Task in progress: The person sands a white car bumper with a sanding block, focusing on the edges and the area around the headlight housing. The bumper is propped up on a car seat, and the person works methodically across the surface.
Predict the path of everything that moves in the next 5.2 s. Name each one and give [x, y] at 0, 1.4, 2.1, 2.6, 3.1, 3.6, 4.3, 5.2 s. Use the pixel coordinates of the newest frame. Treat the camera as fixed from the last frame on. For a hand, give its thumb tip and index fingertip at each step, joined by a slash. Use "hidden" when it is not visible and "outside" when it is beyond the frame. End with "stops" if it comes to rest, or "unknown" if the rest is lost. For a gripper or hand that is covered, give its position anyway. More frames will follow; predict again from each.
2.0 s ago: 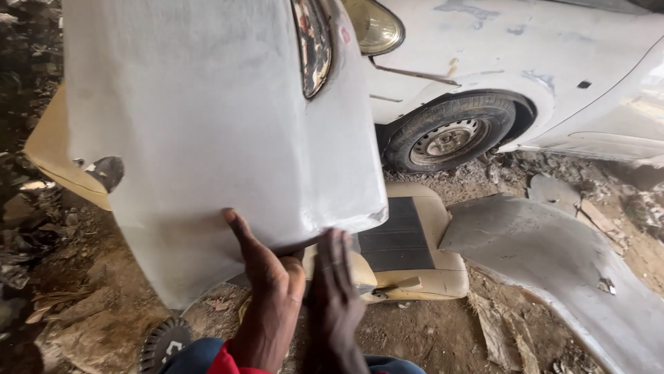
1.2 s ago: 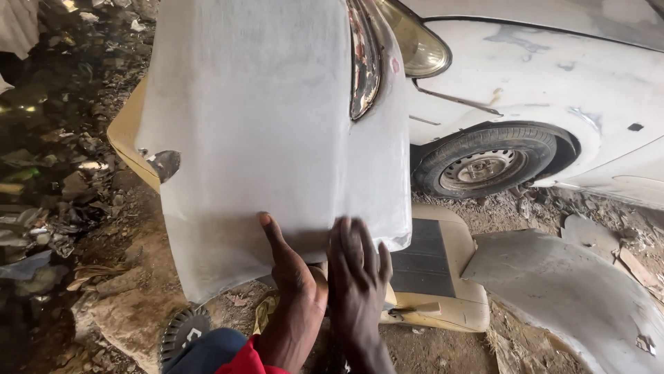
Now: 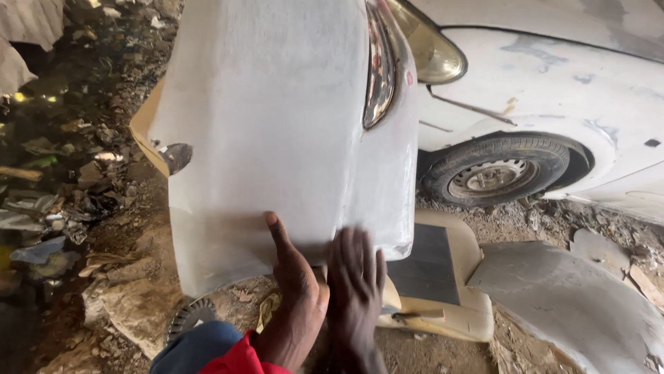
small sanding block: [350, 235] [345, 223] [346, 212] [350, 206] [347, 215] [342, 227] [348, 217] [347, 225]
right hand: [332, 264]/[337, 237] [337, 254]/[336, 225] [335, 244]/[332, 220] [337, 236]/[334, 211] [332, 248]/[334, 221] [331, 256]/[329, 227] [333, 247]/[334, 221] [336, 253]/[333, 227]

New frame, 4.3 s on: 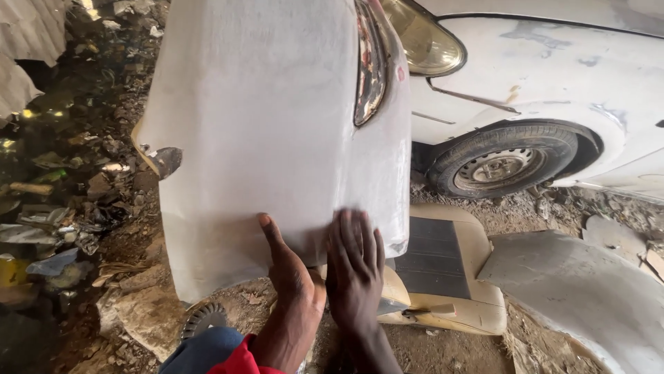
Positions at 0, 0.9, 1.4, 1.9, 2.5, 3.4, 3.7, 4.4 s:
small sanding block: [349, 218] [348, 226] [349, 214] [345, 218] [339, 248] [342, 249] [348, 214] [343, 242]
left hand: [260, 220]/[290, 227] [262, 221]/[286, 228] [260, 222]/[284, 230] [260, 223]/[287, 232] [258, 226]/[284, 236] [257, 227]/[284, 240] [259, 224]/[285, 232] [259, 225]/[287, 234]
right hand: [335, 249]/[334, 223] [339, 254]/[334, 229] [346, 248]/[335, 216] [340, 252]/[332, 222] [334, 275]/[330, 245] [333, 275]/[332, 245] [339, 250]/[333, 220] [329, 272]/[328, 242]

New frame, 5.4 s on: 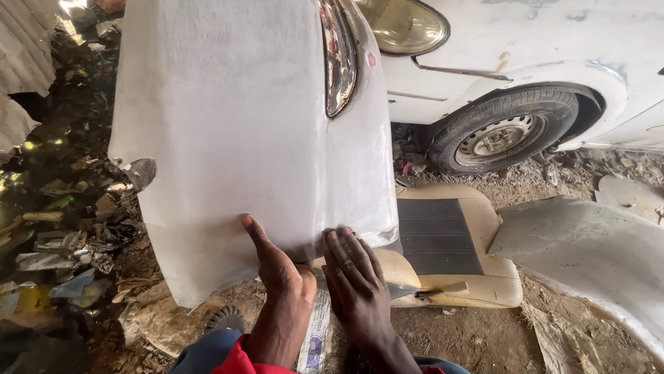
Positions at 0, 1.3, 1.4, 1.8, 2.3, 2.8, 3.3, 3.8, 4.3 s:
white car bumper: [252, 123] [258, 134] [259, 134] [255, 131] [254, 130] [256, 130] [251, 122] [254, 139] [257, 146]
small sanding block: [336, 237] [336, 229] [335, 224] [334, 214] [336, 211] [335, 231] [328, 230] [325, 236] [334, 216]
left hand: [243, 219]/[269, 221] [247, 216]/[282, 232] [248, 213]/[283, 232] [243, 215]/[278, 227] [243, 219]/[278, 235] [245, 220]/[282, 233] [243, 234]/[268, 243] [253, 272]/[259, 269] [256, 294]/[274, 281]
right hand: [327, 267]/[322, 243] [340, 257]/[324, 233] [338, 245]/[324, 220] [335, 246]/[322, 220] [336, 255]/[323, 228] [328, 260]/[325, 234] [326, 264]/[314, 238] [318, 252]/[309, 228] [331, 227]/[321, 202]

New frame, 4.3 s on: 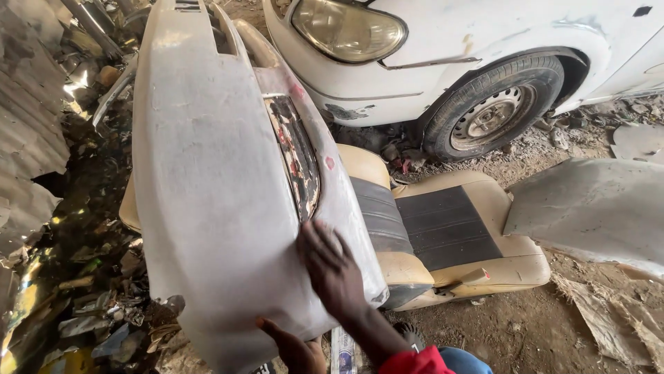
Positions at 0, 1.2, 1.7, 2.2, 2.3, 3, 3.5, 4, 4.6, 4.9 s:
white car bumper: [237, 182] hidden [236, 166] [246, 188] [252, 186] [247, 182] [245, 181] [248, 178] [252, 180] [253, 187]
small sanding block: [315, 233] [350, 219] hidden hidden hidden hidden [341, 201] [345, 189] [353, 185] [359, 195]
right hand: [314, 244]/[300, 222] [339, 230]/[341, 203] [369, 197]/[361, 204] [376, 223]/[369, 231] [376, 225]/[373, 235] [377, 208]/[368, 225] [339, 213]/[346, 204] [354, 190]/[341, 205] [364, 183]/[367, 210] [368, 187]/[360, 214]

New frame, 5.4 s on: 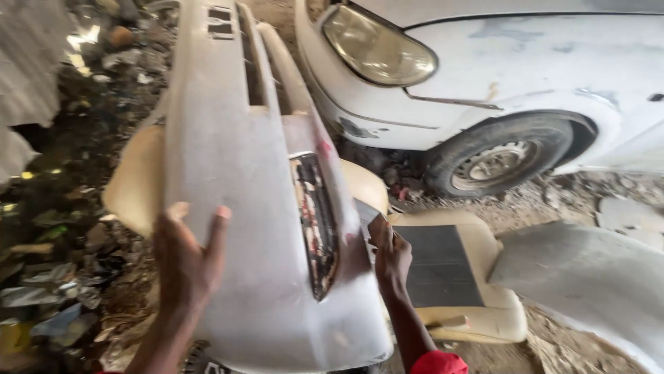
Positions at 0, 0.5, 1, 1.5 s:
white car bumper: [259, 192] [244, 194] stops
small sanding block: [377, 225] [348, 242] [342, 229] [342, 244]
left hand: [241, 222]/[206, 207] [328, 326]/[313, 249] [321, 299]/[317, 251] [339, 320]/[319, 249]
right hand: [386, 220]/[369, 229] [337, 264]/[338, 240] [347, 259]/[339, 235] [347, 267]/[339, 241]

